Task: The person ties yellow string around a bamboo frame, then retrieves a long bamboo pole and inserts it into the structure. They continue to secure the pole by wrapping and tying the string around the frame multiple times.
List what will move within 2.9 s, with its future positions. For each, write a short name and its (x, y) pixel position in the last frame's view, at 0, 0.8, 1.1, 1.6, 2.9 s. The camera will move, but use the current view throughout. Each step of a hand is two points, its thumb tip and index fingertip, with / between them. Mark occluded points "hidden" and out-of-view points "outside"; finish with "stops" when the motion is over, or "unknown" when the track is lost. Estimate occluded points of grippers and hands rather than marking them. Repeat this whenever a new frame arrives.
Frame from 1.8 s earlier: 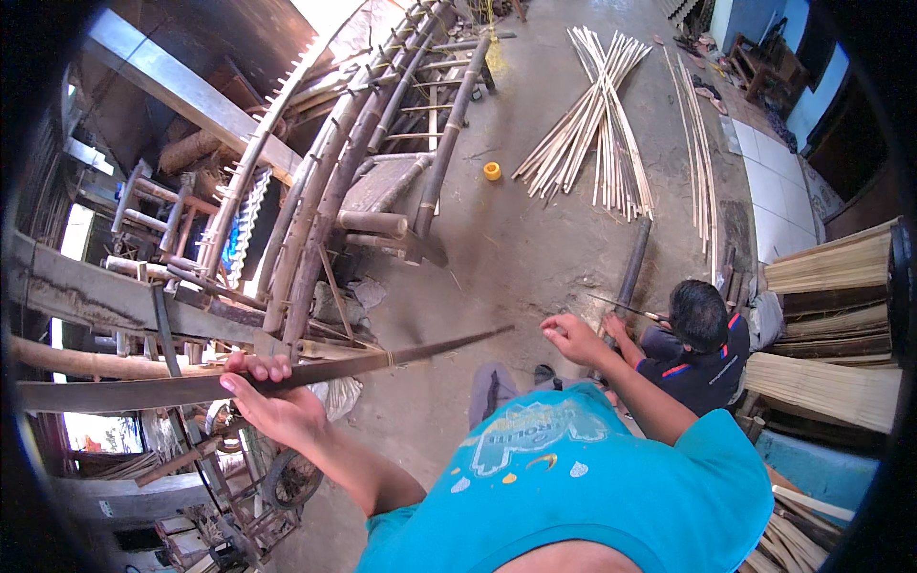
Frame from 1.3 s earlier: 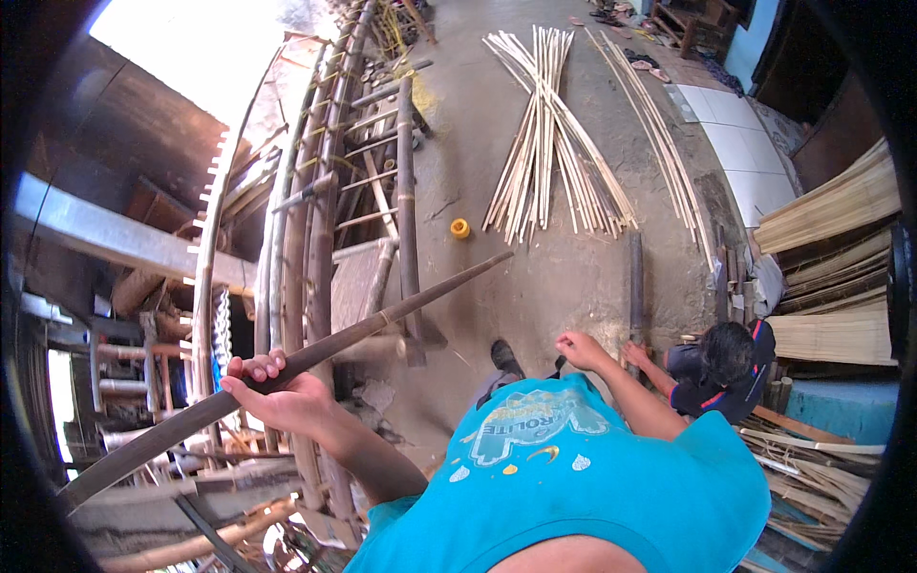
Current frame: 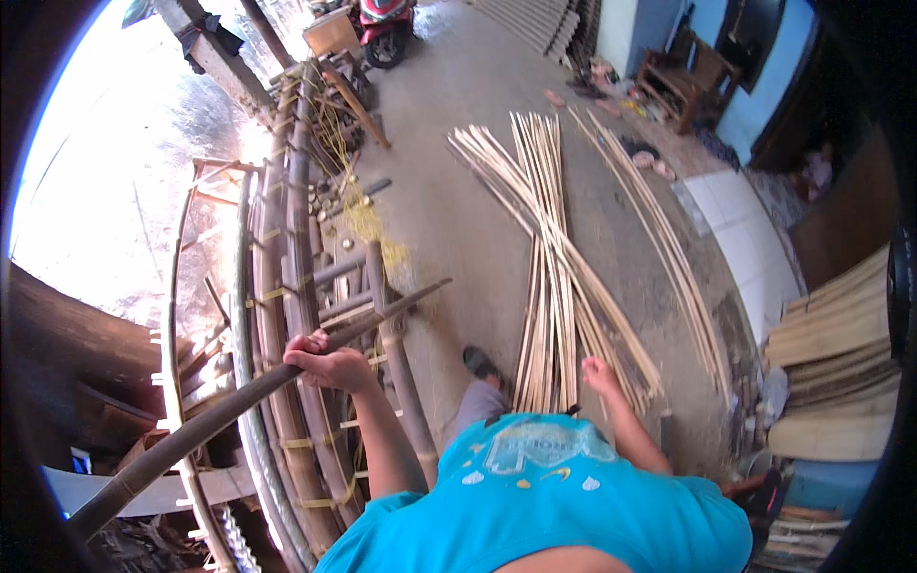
long split bamboo slat: (327, 344) (302, 228) (335, 246) (336, 240) (312, 84)
left hand: (281, 358)/(304, 343) (249, 253)/(246, 254) (244, 299)/(257, 302) (239, 292)/(272, 290) (326, 107)/(321, 108)
right hand: (583, 362)/(583, 362) (495, 198)/(497, 201) (469, 154)/(472, 157) (441, 156)/(445, 160) outside/(297, 12)

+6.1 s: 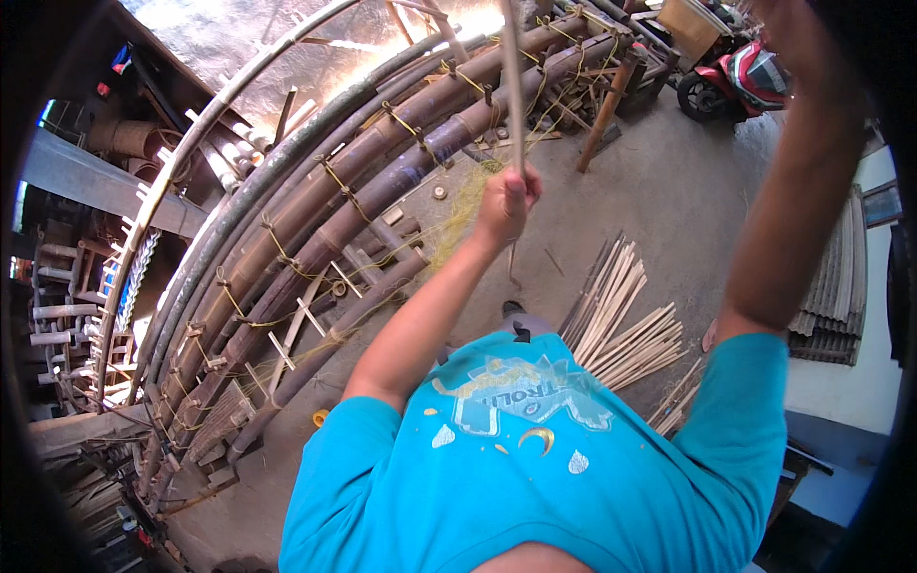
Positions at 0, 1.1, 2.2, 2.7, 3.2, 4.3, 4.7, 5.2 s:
long split bamboo slat: (517, 169) (417, 392) (308, 420) (416, 240) (450, 266) (453, 247) (337, 365) (425, 233)
left hand: (516, 178)/(534, 194) (287, 492)/(291, 470) (218, 471)/(220, 436) (444, 187)/(432, 182) (480, 271)/(459, 265) (476, 249)/(469, 250) (224, 379)/(262, 380) (263, 340)/(263, 296)
right hand: (756, 7)/outside (542, 264)/(525, 282) (544, 261)/(542, 265) outside outside (794, 77)/(769, 59) (436, 335)/(435, 296) (413, 225)/(415, 221)

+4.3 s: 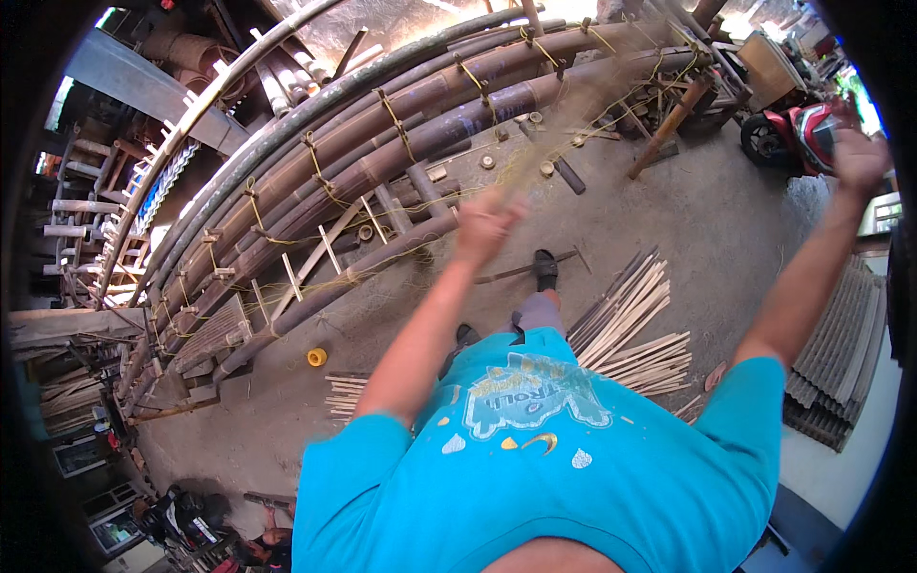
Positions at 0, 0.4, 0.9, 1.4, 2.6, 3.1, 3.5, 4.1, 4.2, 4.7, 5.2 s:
long split bamboo slat: (494, 201) (345, 289) (472, 171) (462, 327) (347, 341) (334, 329) (446, 274) (285, 328) (273, 326) (274, 311) (325, 263)
left hand: (517, 208)/(509, 209) (222, 277)/(262, 287) (274, 244)/(286, 204) (289, 422)/(298, 433) (233, 387)/(253, 385) (354, 277)/(351, 273) (481, 259)/(465, 252) (355, 254)/(357, 257) (344, 271)/(349, 272) (308, 288)/(329, 288) (348, 238)/(358, 248)

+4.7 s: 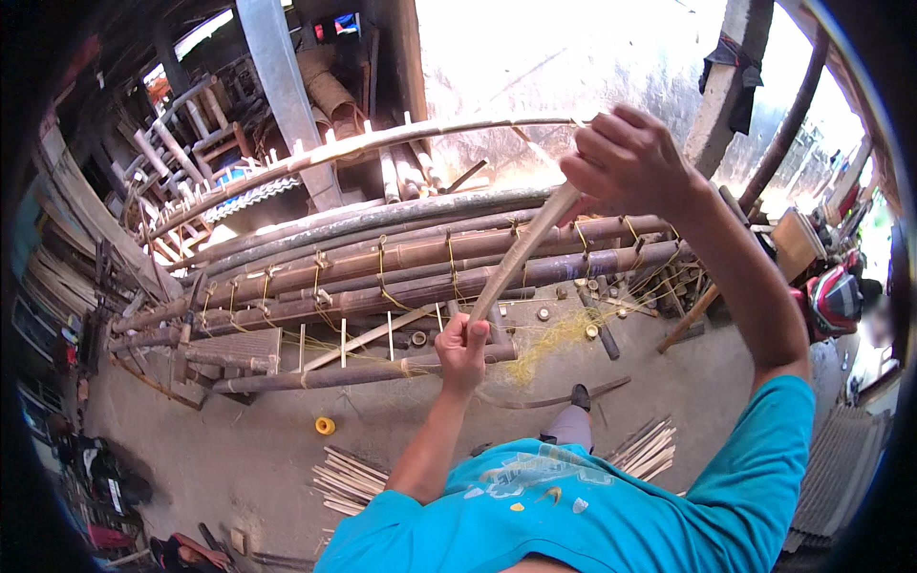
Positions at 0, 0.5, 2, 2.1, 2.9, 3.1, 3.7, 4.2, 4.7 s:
long split bamboo slat: (473, 322) (497, 315) (459, 309) (444, 309) (443, 287) (435, 291) (410, 302) (509, 284) (527, 275)
left hand: (482, 326)/(479, 338) (527, 304)/(511, 319) (324, 268)/(343, 261) (317, 280)/(333, 267) (338, 267)/(320, 279) (294, 288)/(285, 293) (299, 270)/(292, 283) (476, 251)/(471, 243) (498, 249)/(496, 247)
right hand: (564, 203)/(595, 170) (617, 200)/(621, 164) (610, 285)/(606, 260) (622, 278)/(620, 257) (571, 235)/(569, 229) (572, 236)/(570, 229) (579, 242)/(576, 235) (564, 246)/(566, 242) (577, 240)/(580, 236)

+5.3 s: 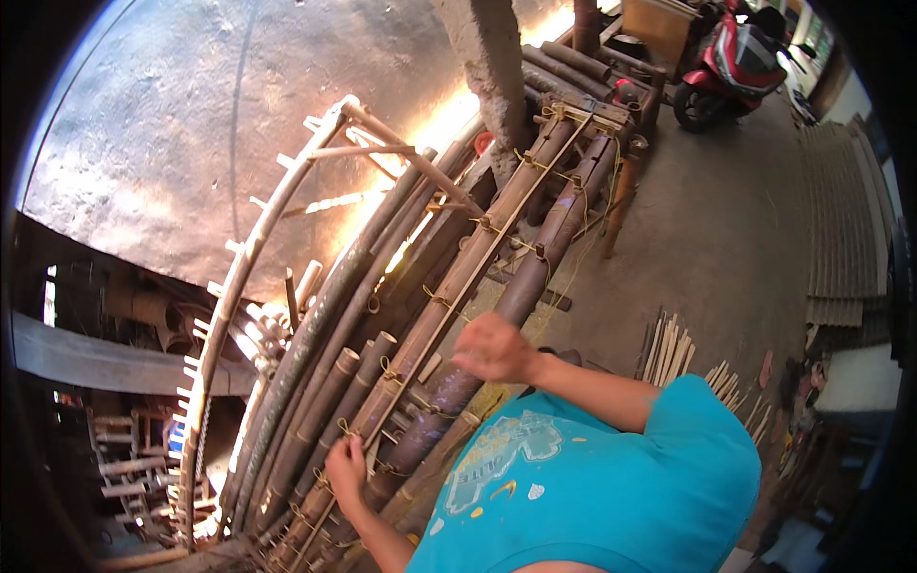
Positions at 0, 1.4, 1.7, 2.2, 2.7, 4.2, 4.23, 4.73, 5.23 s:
long split bamboo slat: (418, 367) (448, 340) (446, 342) (446, 342) (446, 342) (441, 334) (444, 333) (448, 345) (447, 338)
yellow string: hidden hidden (469, 312) (425, 339) (457, 383) (455, 319) (457, 318) (449, 306) (452, 322)
left hand: (360, 437)/(355, 439) (439, 328)/(452, 324) (467, 321)/(467, 316) (402, 361)/(489, 324) (176, 512)/(173, 503) (454, 332)/(446, 324) (454, 333)/(446, 324) (472, 321)/(459, 311) (460, 332)/(450, 326)
right hand: (462, 359)/(463, 343) (473, 304)/(476, 305) (467, 301)/(473, 297) (489, 314)/(456, 326) (701, 195)/(693, 180) (469, 317)/(475, 312) (470, 316)/(476, 312) (436, 292)/(447, 290) (438, 305)/(445, 303)

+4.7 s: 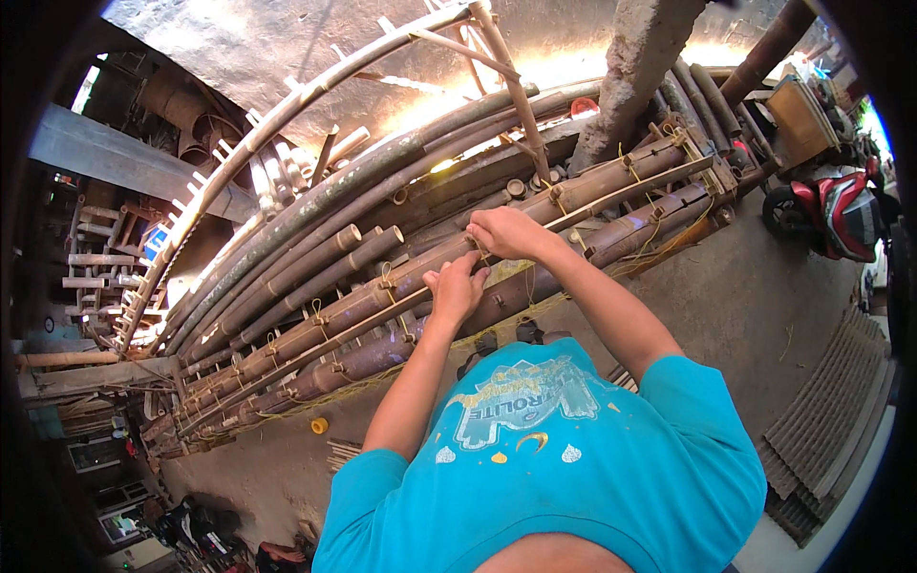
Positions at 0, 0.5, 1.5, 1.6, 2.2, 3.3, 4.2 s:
yellow string: (474, 246) (481, 259) (482, 250) (479, 253) (483, 247) (492, 272) (512, 249)
yellow string: (557, 203) (557, 203) (557, 203) (557, 203) (557, 203) (557, 203) (576, 225)
left hand: (487, 273)/(480, 256) (471, 277)/(464, 266) (484, 276)/(477, 263) (485, 277)/(477, 263) (482, 269)/(481, 259) (461, 230)/(469, 234) (544, 182)/(535, 194)
right hand: (471, 230)/(481, 233) (466, 243)/(473, 244) (479, 228)/(485, 228) (479, 229)/(485, 228) (494, 242)/(491, 242) (493, 337)/(499, 338) (590, 268)/(594, 268)

